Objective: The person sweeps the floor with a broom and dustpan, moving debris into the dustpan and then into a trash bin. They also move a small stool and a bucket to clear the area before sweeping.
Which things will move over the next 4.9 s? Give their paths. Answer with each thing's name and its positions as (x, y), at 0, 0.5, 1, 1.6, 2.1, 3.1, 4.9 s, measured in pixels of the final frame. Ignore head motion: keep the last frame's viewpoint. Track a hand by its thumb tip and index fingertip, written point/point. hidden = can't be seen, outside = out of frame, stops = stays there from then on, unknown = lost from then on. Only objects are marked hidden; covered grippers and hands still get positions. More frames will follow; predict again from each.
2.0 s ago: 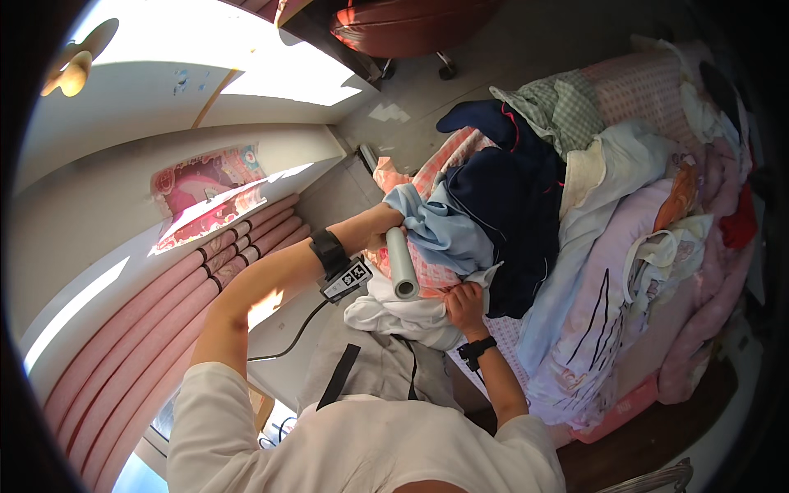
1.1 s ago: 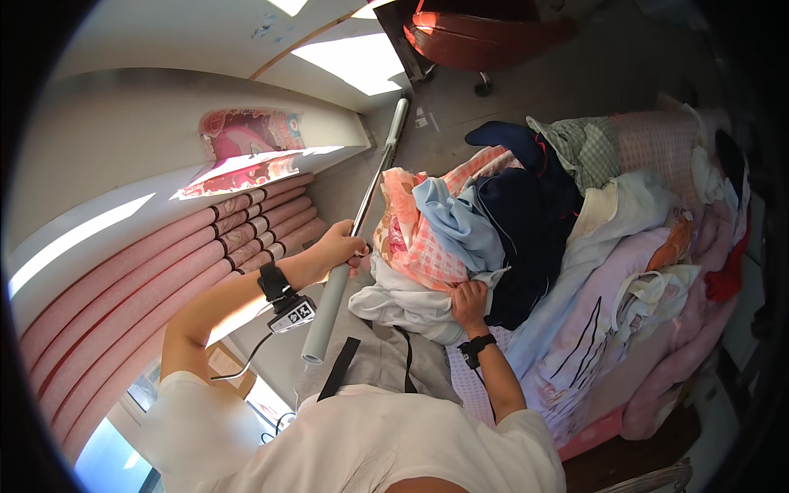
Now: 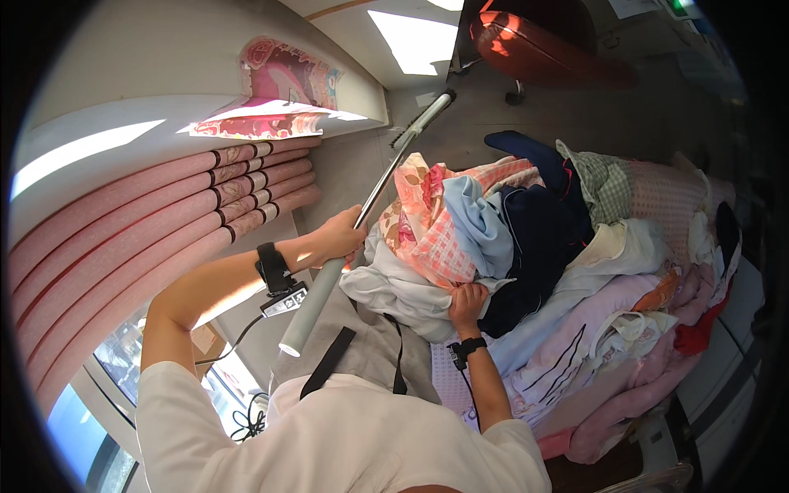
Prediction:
long-handled gray broom: (381, 184) (360, 217) (437, 166) (522, 131) (584, 148) (586, 165) (631, 177)
bunch of pink, white and light blue bedding and clothes: (432, 244) (434, 244) (440, 239) (438, 231) (443, 233) (413, 219) (546, 297)
left hand: (361, 237)/(367, 227) (340, 266)/(348, 254) (420, 187)/(426, 185) (497, 148)/(502, 144) (545, 161)/(547, 153) (557, 150)/(563, 154) (620, 201)/(614, 201)
right hand: (453, 291)/(455, 294) (456, 288)/(460, 292) (450, 290)/(453, 294) (444, 281)/(447, 279) (441, 270)/(443, 266) (383, 223)/(384, 221) (623, 194)/(613, 195)

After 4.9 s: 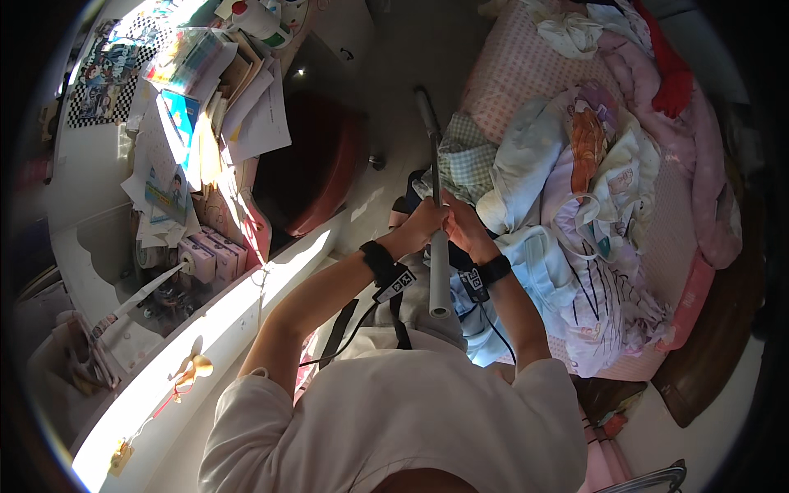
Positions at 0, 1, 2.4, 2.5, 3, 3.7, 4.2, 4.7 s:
long-handled gray broom: (435, 179) (415, 179) (440, 91) (437, 99) (434, 112) (377, 110) (311, 115) (356, 90)
red leather swivel chair: (311, 160) (313, 119) (314, 107) (315, 108) (319, 141) (340, 185) (347, 199) (348, 189)
left hand: (446, 210)/(445, 212) (316, 132)/(304, 109) (321, 125)/(297, 111) (323, 126)/(299, 116) (332, 192)/(320, 175) (357, 263)/(355, 248) (361, 278)/(359, 266) (362, 278)/(360, 268)
right hand: (445, 197)/(443, 204) (424, 212)/(417, 211) (454, 113)/(457, 115) (453, 120)/(455, 121) (458, 146)/(451, 141) (400, 119)/(379, 122) (314, 116)/(321, 116) (361, 89)/(365, 89)

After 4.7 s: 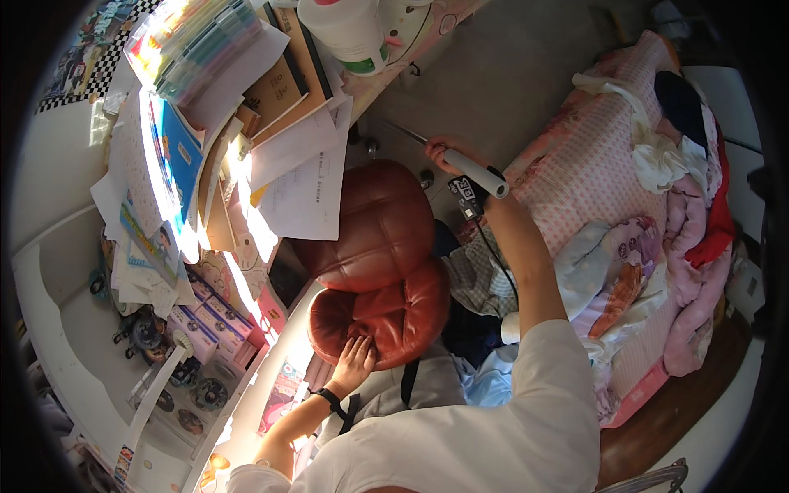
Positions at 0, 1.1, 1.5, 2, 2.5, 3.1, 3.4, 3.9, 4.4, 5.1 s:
long-handled gray broom: (422, 139) (521, 196) (495, 241) (557, 165) (592, 88) (597, 83) (567, 87) (597, 34) (576, 14) (608, 35)
red leather swivel chair: (376, 259) (370, 215) (359, 162) (360, 146) (360, 146) (360, 146) (360, 146) (360, 146) hidden hidden
left hand: (370, 359)/(371, 349) (369, 290)/(364, 267) (338, 213)/(325, 200) (376, 236)/(377, 200) (457, 162)/(468, 141) (536, 76)/(535, 61) (551, 78)/(550, 66) (566, 57)/(565, 47) outside (488, 8)/(488, 19)
right hand: (428, 140)/(434, 144) (537, 234)/(538, 233) (514, 283)/(513, 287) (568, 199)/(571, 203) (586, 114)/(585, 115) (628, 133)/(624, 132) (587, 106)/(589, 110) (619, 62)/(616, 63) (613, 49)/(608, 49) (678, 88)/(677, 89)

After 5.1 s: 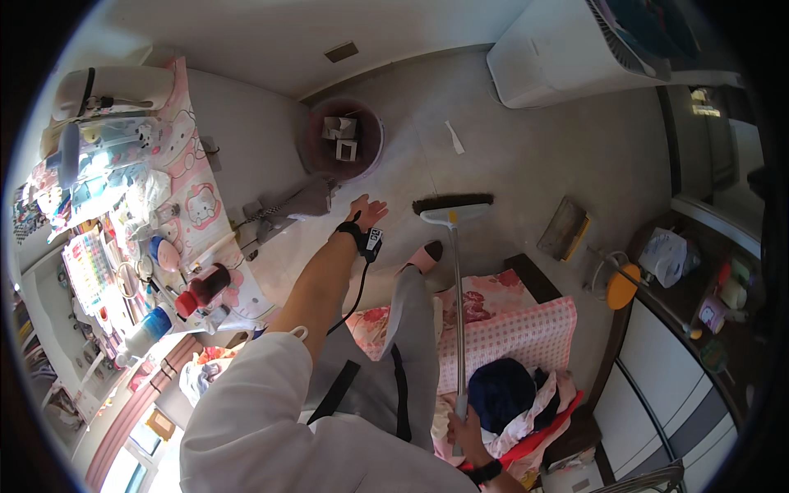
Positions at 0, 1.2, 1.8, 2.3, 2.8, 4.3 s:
long-handled gray broom: (459, 308) (387, 202) (467, 246) (450, 248) (534, 277) (492, 290)
pink trash bin: (340, 138) (378, 259) (371, 268) (373, 271) (387, 260) (340, 121)
left hand: (369, 197)/(371, 201) (366, 295)/(366, 290) (359, 307)/(359, 303) (354, 308)/(354, 304) (362, 297)/(362, 294) (343, 163)/(346, 162)
right hand: (448, 415)/(454, 411) (435, 281)/(439, 283) (524, 349)/(531, 346) (523, 313)/(531, 311) (560, 380)/(561, 380) (502, 396)/(503, 404)

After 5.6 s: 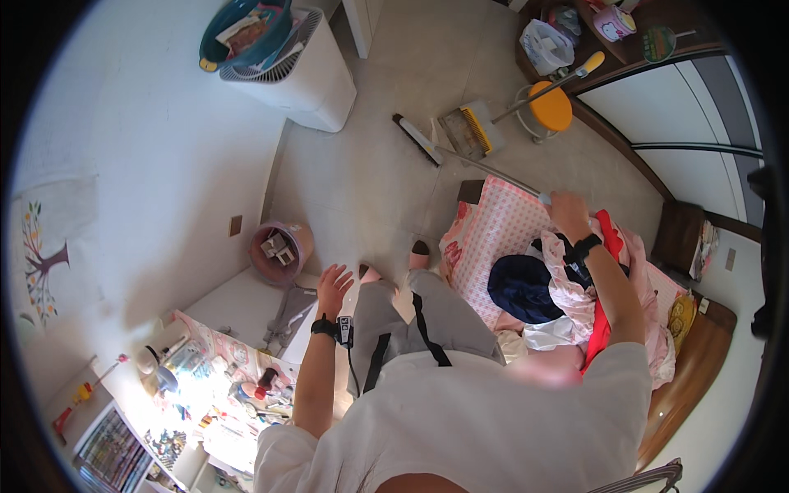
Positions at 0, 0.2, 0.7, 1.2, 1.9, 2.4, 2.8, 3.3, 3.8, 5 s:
long-handled gray broom: (489, 171) (497, 179) (495, 210) (467, 215) (376, 195) (417, 166) (425, 127) (446, 127) (425, 97) (479, 26)
gray and yellow long-handled dustpan: (470, 131) (470, 131) (470, 131) (470, 131) (471, 132) (477, 114) (476, 84) (473, 67) (466, 66) (452, 62)
left hand: (331, 270)/(335, 264) (302, 246)/(305, 240) (360, 59)/(365, 60) (528, 49)/(542, 49) (560, 63)/(572, 70) (532, 5)/(536, 3) outside outside outside outside
right hand: (550, 205)/(556, 202) (563, 232)/(569, 228) (517, 289)/(527, 289) (449, 307)/(460, 311) (291, 206)/(285, 219) (386, 151)/(383, 149) (367, 114)/(366, 120) (378, 121)/(386, 132) (356, 94)/(366, 111) (432, 19)/(429, 24)

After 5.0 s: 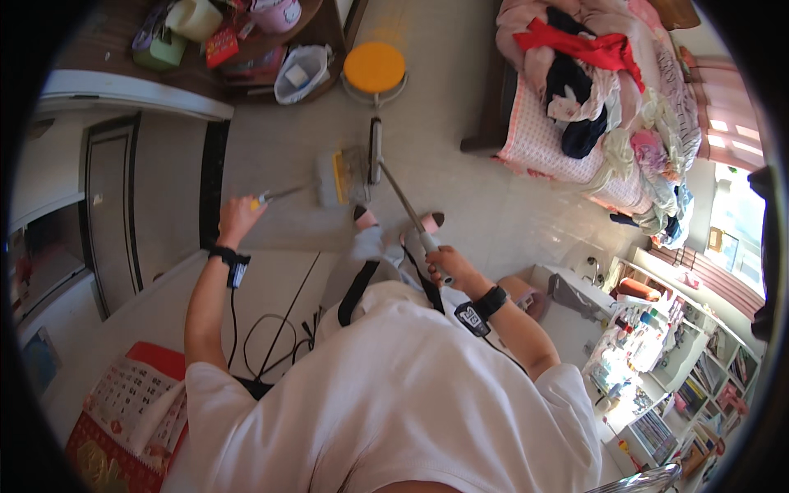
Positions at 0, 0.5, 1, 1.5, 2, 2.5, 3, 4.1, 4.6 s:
long-handled gray broom: (404, 203) (457, 150) (503, 39) outside outside outside outside outside outside
gray and yellow long-handled dustpan: (343, 176) (337, 171) (340, 159) (342, 148) (342, 148) (342, 148) (342, 148) (342, 148) hidden
left hand: (265, 205)/(254, 201) (264, 203)/(251, 180) unknown
right hand: (428, 259)/(430, 259) (478, 216)/(479, 219) (522, 91)/(522, 93) (517, 20)/(518, 22) outside outside outside outside outside

